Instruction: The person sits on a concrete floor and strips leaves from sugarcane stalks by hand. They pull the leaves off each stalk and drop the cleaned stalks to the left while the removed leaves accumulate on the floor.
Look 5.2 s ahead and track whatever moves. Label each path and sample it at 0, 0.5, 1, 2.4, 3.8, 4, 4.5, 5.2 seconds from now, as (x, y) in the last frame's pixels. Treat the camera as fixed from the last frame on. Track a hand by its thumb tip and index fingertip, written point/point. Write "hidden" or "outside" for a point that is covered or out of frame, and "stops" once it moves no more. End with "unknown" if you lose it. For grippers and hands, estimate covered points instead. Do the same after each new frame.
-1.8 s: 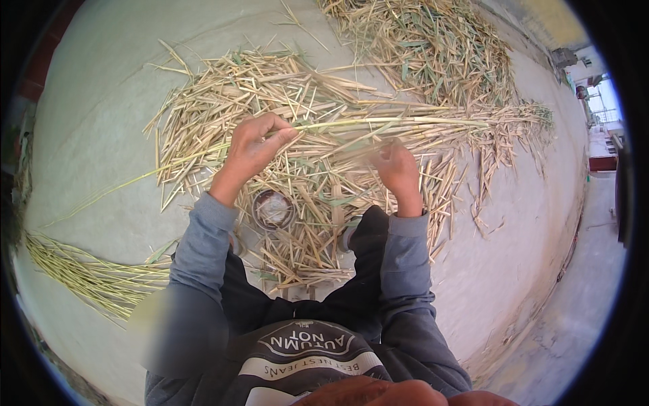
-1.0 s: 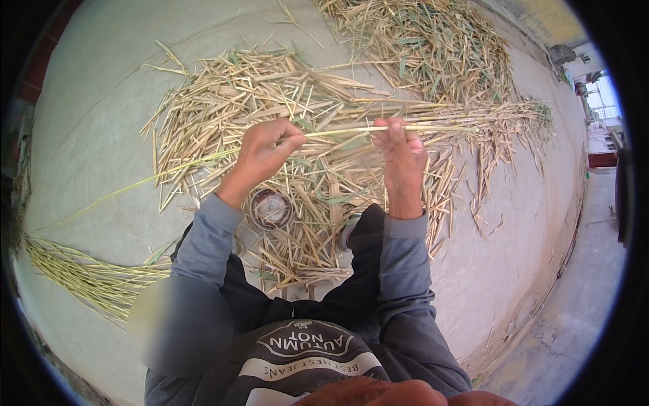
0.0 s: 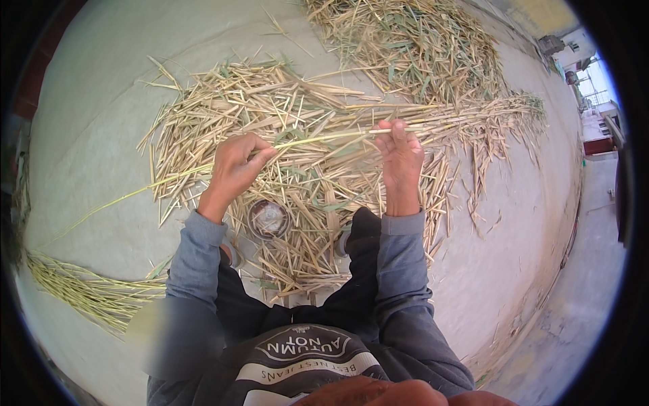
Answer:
thin green sugarcane stalk: (280, 147) (278, 157) (272, 151) (145, 204) hidden hidden hidden hidden
thick yellow sugarcane stalk: hidden hidden hidden hidden hidden hidden (392, 131) (408, 133)
left hand: (274, 153)/(266, 152) (273, 162)/(265, 160) (262, 153)/(255, 159) (196, 195)/(195, 191) (207, 284)/(206, 283) (207, 284)/(206, 282) (204, 281)/(202, 280) (202, 276)/(199, 276)
right hand: (398, 122)/(393, 122) (391, 123)/(383, 131) (394, 131)/(386, 122) (390, 118)/(371, 110) (352, 171)/(355, 170) (351, 169)/(354, 166) (358, 149)/(362, 149) (371, 140)/(378, 139)

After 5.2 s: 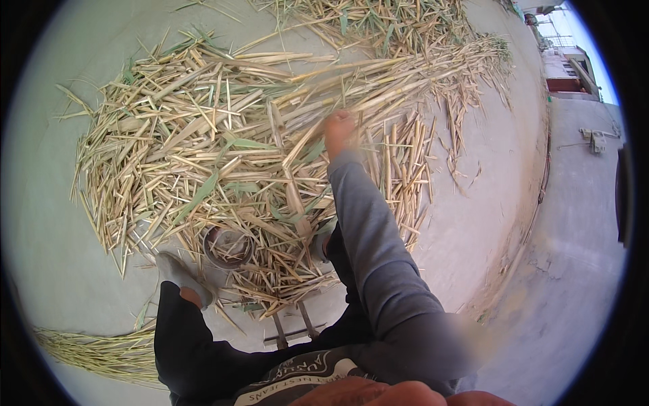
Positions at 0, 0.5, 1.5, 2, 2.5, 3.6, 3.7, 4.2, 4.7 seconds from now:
thick yellow sugarcane stalk: (377, 98) (449, 111) (444, 147) (458, 143) (405, 153) (309, 200) (313, 199) (344, 180) (355, 181)
left hand: (184, 310)/(181, 309) (125, 297)/(122, 298) (301, 248)/(263, 254) (284, 262)/(239, 278) (288, 247)/(248, 252) (222, 294)/(190, 304) (266, 274)/(229, 280) (261, 256)/(238, 263) (292, 270)/(241, 271)
right hand: (330, 113)/(338, 110) (435, 112)/(430, 112) (373, 139)/(359, 145) (400, 141)/(389, 133) (374, 140)/(353, 142) (380, 129)/(356, 133) (375, 135)/(347, 143) (412, 124)/(392, 126) (385, 138)/(363, 138)

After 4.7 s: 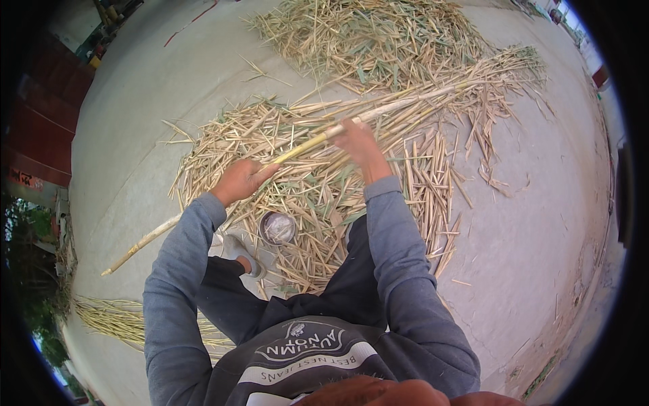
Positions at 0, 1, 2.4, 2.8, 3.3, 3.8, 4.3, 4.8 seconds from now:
thick yellow sugarcane stalk: (319, 139) (317, 149) (301, 134) (305, 145) (315, 139) (311, 118) (310, 140) (346, 123)
left hand: (276, 169)/(258, 181) (267, 187)/(249, 199) (238, 178)/(217, 185) (249, 185)/(229, 192) (246, 182)/(229, 204) (242, 162)/(221, 174) (265, 176)/(245, 175) (292, 153)/(283, 150)
right hand: (342, 119)/(335, 125) (347, 123)/(342, 124) (405, 115)/(392, 120) (332, 119)/(326, 129) (334, 132)/(326, 127) (332, 166)/(334, 153) (331, 123)/(331, 123) (325, 117)/(312, 121)

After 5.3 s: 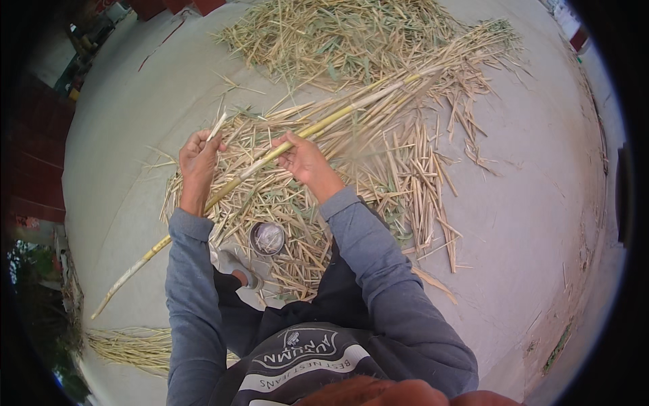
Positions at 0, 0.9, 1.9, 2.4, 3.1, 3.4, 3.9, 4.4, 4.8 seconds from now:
thick yellow sugarcane stalk: (279, 151) (257, 152) (258, 138) (237, 168) (258, 150) (276, 145) (261, 145) (262, 143) (255, 160)
left hand: (222, 136)/(223, 138) (204, 194)/(186, 202) (212, 177)/(193, 188) (187, 212)/(178, 208) (266, 171)/(246, 159) (244, 177)/(225, 182) (196, 194)/(186, 217) (242, 162)/(231, 171) (200, 209)/(189, 219)
right hand: (286, 132)/(278, 139) (312, 112)/(305, 125) (330, 113)/(316, 116) (320, 106)/(315, 111) (273, 134)/(269, 144) (313, 110)/(310, 122) (298, 112)/(284, 121) (280, 122)/(277, 134) (377, 100)/(356, 107)

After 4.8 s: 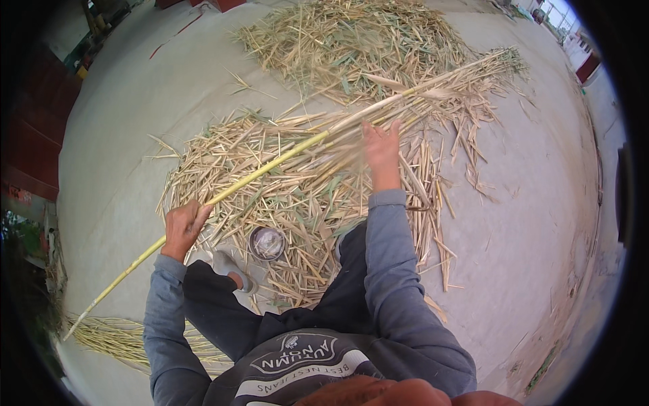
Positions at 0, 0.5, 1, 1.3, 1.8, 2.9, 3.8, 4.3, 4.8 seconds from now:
thick yellow sugarcane stalk: (272, 164) (269, 171) (258, 160) (247, 182) (268, 170) (271, 162) (267, 161) (268, 163) (252, 156)
left hand: (210, 207)/(197, 216) (202, 216)/(190, 223) (193, 207)/(176, 214) (171, 234)/(156, 238) (254, 185)/(243, 184) (252, 173)/(242, 181) (225, 175)/(222, 190) (219, 184)/(216, 197) (247, 166)/(243, 165)
right hand: (394, 119)/(373, 124) (355, 119)/(349, 123) (378, 126)/(372, 131) (355, 122)/(352, 127) (303, 141)/(297, 149) (287, 137)/(287, 152) (377, 110)/(362, 111) (347, 109)/(349, 119) (284, 143)/(289, 147)

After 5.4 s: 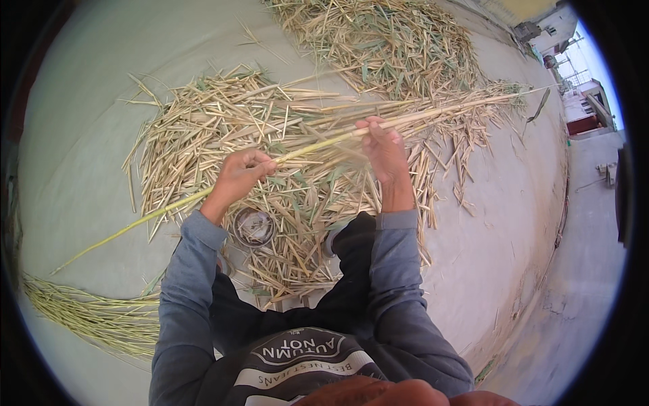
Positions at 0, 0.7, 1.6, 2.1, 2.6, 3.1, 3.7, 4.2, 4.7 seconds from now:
thick yellow sugarcane stalk: (296, 153) (307, 140) (282, 152) (266, 143) (268, 154) (274, 154) (271, 163) (275, 154) (244, 167)
left hand: (272, 163)/(269, 165) (265, 158)/(260, 161) (256, 147)/(248, 168) (242, 137)/(234, 160) (252, 147)/(243, 163) (274, 164)/(267, 157) (233, 133)/(226, 130) (256, 161)/(253, 167) (195, 173)/(188, 172)
right hand: (373, 124)/(370, 119) (350, 119)/(340, 115) (339, 126)/(331, 130) (338, 128)/(324, 137) (362, 119)/(359, 117) (365, 115)/(354, 122) (367, 120)/(356, 125) (379, 118)/(371, 116) (385, 119)/(380, 119)

